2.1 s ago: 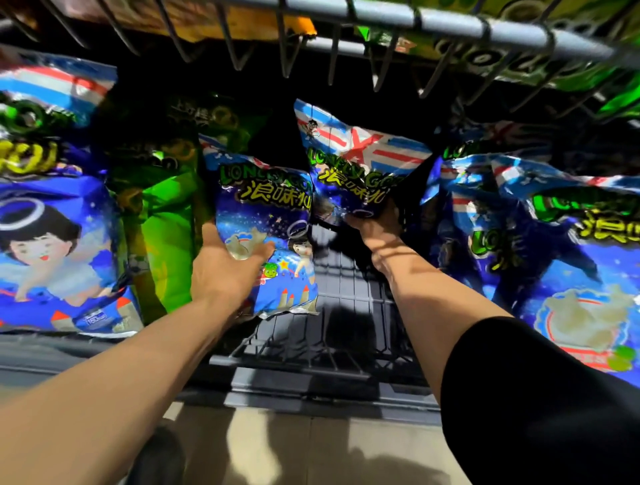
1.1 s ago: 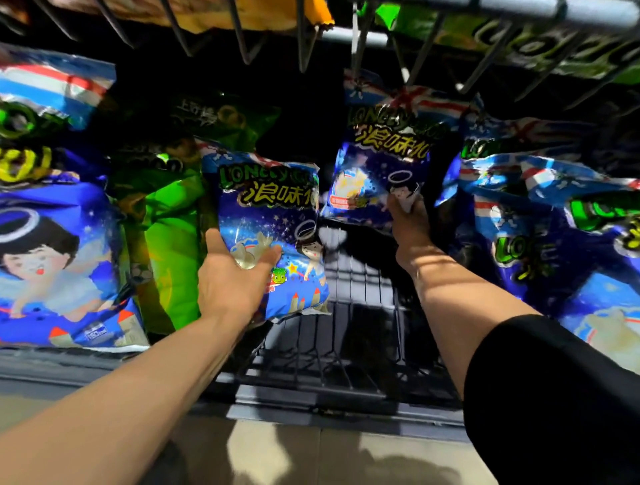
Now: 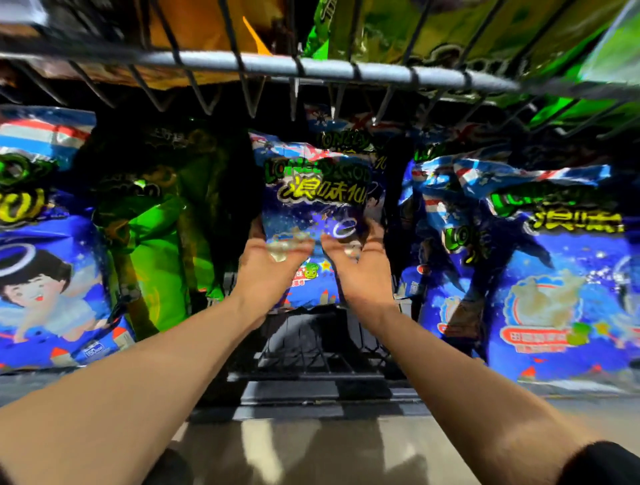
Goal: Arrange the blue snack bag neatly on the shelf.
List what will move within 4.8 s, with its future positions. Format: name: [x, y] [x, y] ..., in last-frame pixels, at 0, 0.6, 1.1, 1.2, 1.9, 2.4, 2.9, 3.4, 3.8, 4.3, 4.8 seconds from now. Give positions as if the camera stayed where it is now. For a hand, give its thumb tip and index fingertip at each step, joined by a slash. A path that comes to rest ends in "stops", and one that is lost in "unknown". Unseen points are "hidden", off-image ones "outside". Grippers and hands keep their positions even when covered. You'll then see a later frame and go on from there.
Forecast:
blue Lonely God snack bag: [318, 220] [353, 221] [351, 179] stops
blue Lonely God snack bag: [45, 250] [45, 250] [45, 250] [45, 250] [111, 231] [340, 241] [353, 267] [354, 264] [352, 263] [362, 270] [362, 270]
blue Lonely God snack bag: [555, 270] [555, 270] [555, 270] [555, 270] [555, 270] [555, 270] [555, 270] [555, 270] [555, 270] [555, 270] [587, 258]
left hand: [313, 246]/[291, 229] [334, 235]/[317, 224] [230, 270]/[224, 235] [124, 286]/[112, 237] outside [333, 278]/[304, 227] [344, 303]/[328, 252] [333, 246]/[326, 245] [333, 251]/[286, 236] [537, 322]/[484, 290] [595, 308]/[540, 271]
right hand: [318, 231]/[354, 216] [349, 244]/[396, 233] [265, 266]/[304, 243] [176, 282]/[221, 253] [40, 248]/[144, 194] [348, 266]/[388, 234] [374, 304]/[416, 271] [361, 272]/[406, 258] [370, 285]/[420, 272] [627, 325]/outside [601, 295]/[622, 257]

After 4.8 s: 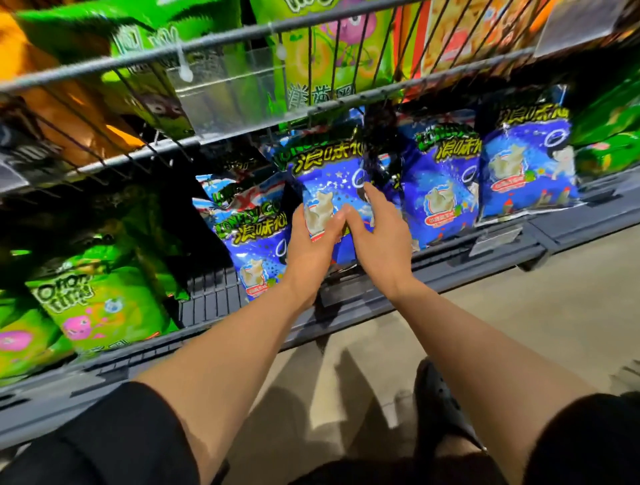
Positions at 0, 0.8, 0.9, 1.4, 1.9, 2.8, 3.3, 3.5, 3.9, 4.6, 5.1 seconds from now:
blue Lonely God snack bag: [255, 240] [255, 240] [255, 240] [255, 240] [260, 233] [270, 233] stops
blue Lonely God snack bag: [332, 190] [119, 236] [135, 234] [173, 214] [195, 205] [192, 207] [190, 201] stops
blue Lonely God snack bag: [442, 182] [442, 182] [442, 182] [442, 182] [442, 182] [442, 182] [442, 182] [442, 182] [431, 173] [420, 171] [407, 182]
blue Lonely God snack bag: [527, 155] [527, 155] [527, 155] [527, 155] [527, 155] [527, 155] [527, 155] [527, 155] [515, 155] [497, 175] [481, 210]
left hand: [342, 214]/[328, 204] [127, 260]/[102, 244] [139, 253]/[122, 244] [160, 228]/[151, 223] [183, 225]/[162, 214] [208, 244]/[211, 208] [260, 230]/[251, 218] [391, 230]/[378, 212] [487, 205]/[411, 181] [453, 202]/[393, 165] [426, 213]/[379, 165]
right hand: [349, 206]/[367, 182] [127, 272]/[148, 227] [140, 262]/[160, 223] [189, 248]/[207, 230] [192, 253]/[214, 237] [241, 274]/[245, 233] [316, 264]/[327, 225] [414, 240]/[435, 209] [524, 178]/[590, 169] [550, 169]/[547, 191] [508, 203]/[515, 220]

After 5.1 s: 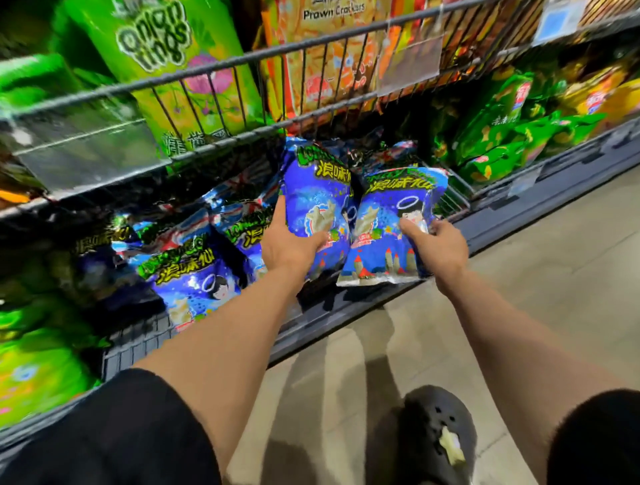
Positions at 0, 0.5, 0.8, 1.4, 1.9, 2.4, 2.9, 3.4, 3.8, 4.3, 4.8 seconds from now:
blue Lonely God snack bag: [318, 208] [323, 206] [314, 206] [286, 255] [49, 359] outside outside outside outside [85, 296] [93, 312]
blue Lonely God snack bag: [392, 225] [400, 240] [412, 231] [387, 278] [181, 337] [46, 368] [88, 300] [109, 286] [108, 286] [95, 267] [81, 248]
left hand: [328, 236]/[282, 196] [328, 229]/[292, 196] [313, 221]/[279, 192] [270, 276]/[248, 250] outside outside outside outside outside [65, 336]/[41, 308] [96, 329]/[23, 304]
right hand: [397, 218]/[414, 232] [399, 238]/[405, 239] [411, 225]/[418, 229] [390, 262]/[402, 269] [153, 325]/[209, 317] [10, 345]/[61, 342] [70, 285]/[94, 280] [108, 290]/[141, 270] [107, 314]/[129, 294] [40, 328]/[102, 275] [97, 314]/[136, 265]

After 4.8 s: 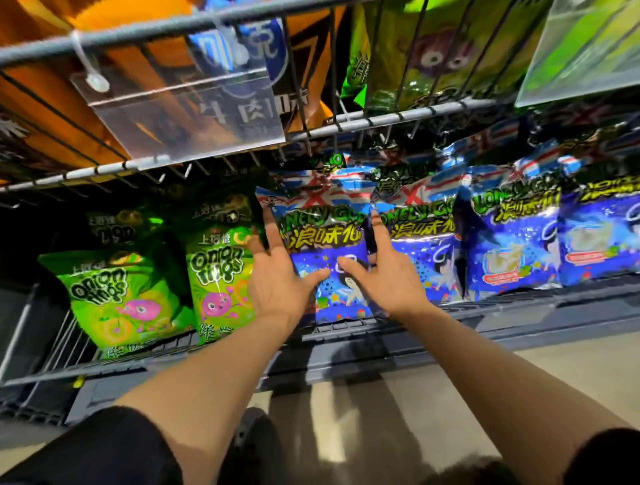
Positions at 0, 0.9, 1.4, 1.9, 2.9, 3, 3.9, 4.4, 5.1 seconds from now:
blue Lonely God snack bag: [422, 240] [405, 238] [415, 242] [412, 238] [412, 244] stops
blue Lonely God snack bag: [322, 250] [319, 245] [320, 250] [320, 245] [324, 254] [324, 254] [324, 254] [324, 254] [340, 246]
green onion rings bag: [228, 280] [228, 280] [228, 280] [228, 280] [230, 278] [234, 279] [222, 286] [225, 285] [243, 275]
green onion rings bag: [118, 298] [118, 298] [118, 298] [118, 298] [119, 292] [124, 291] [103, 294] [116, 292] [116, 292]
left hand: [329, 269]/[268, 225] [355, 311]/[350, 235] [351, 302]/[332, 227] [340, 300]/[328, 225] [164, 325]/[125, 269] [163, 322]/[123, 265] [156, 272]/[134, 247] [202, 247]/[168, 236] [235, 248]/[230, 250]
right hand: [342, 256]/[379, 212] [432, 219]/[442, 221] [411, 240]/[451, 199] [392, 272]/[409, 208] [206, 295]/[242, 231] [210, 293]/[256, 226] [204, 283]/[254, 223] [244, 246]/[257, 257] [284, 258]/[298, 214]

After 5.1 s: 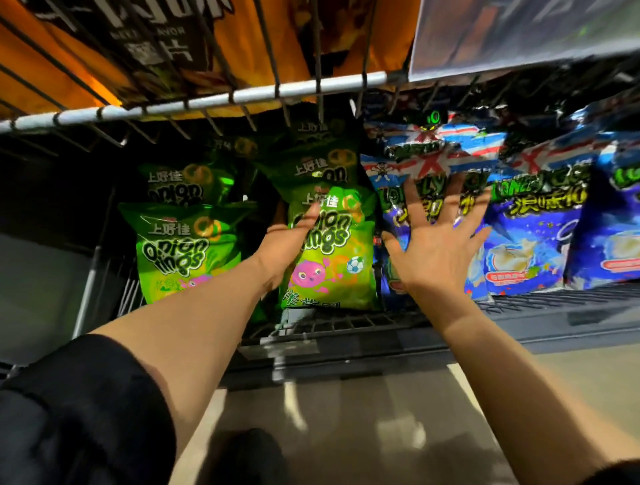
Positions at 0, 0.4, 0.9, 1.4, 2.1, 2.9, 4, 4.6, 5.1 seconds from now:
blue Lonely God snack bag: [435, 220] [436, 229] [436, 229] [436, 229] [436, 229] [436, 229] [436, 229] [411, 230] [429, 223]
green onion rings bag: [188, 255] [188, 255] [196, 267] [208, 262] [222, 263] [223, 260] [218, 262] [211, 274] [211, 274]
left hand: [324, 217]/[310, 219] [307, 224]/[272, 224] [212, 278]/[122, 243] [181, 241]/[177, 248] [192, 243]/[180, 241] [193, 255]/[183, 246] [194, 256]/[136, 235] [381, 278]/[361, 211] [477, 265]/[435, 187]
right hand: [386, 231]/[411, 179] [364, 241]/[396, 198] [289, 289]/[277, 245] [202, 243]/[229, 246] [187, 229]/[218, 232] [196, 222]/[223, 233] [254, 229]/[271, 218] [430, 224]/[480, 192] [519, 227]/[603, 190]

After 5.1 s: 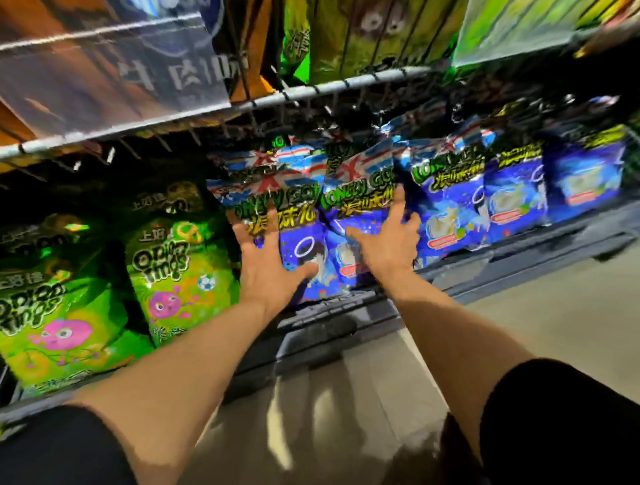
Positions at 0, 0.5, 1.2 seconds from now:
blue Lonely God snack bag: [450, 198] [450, 193] [434, 195]
left hand: [315, 265]/[266, 205] [337, 275]/[314, 208] [439, 273]/[405, 234]
right hand: [348, 227]/[402, 187] [400, 212]/[431, 181] [434, 222]/[473, 179]

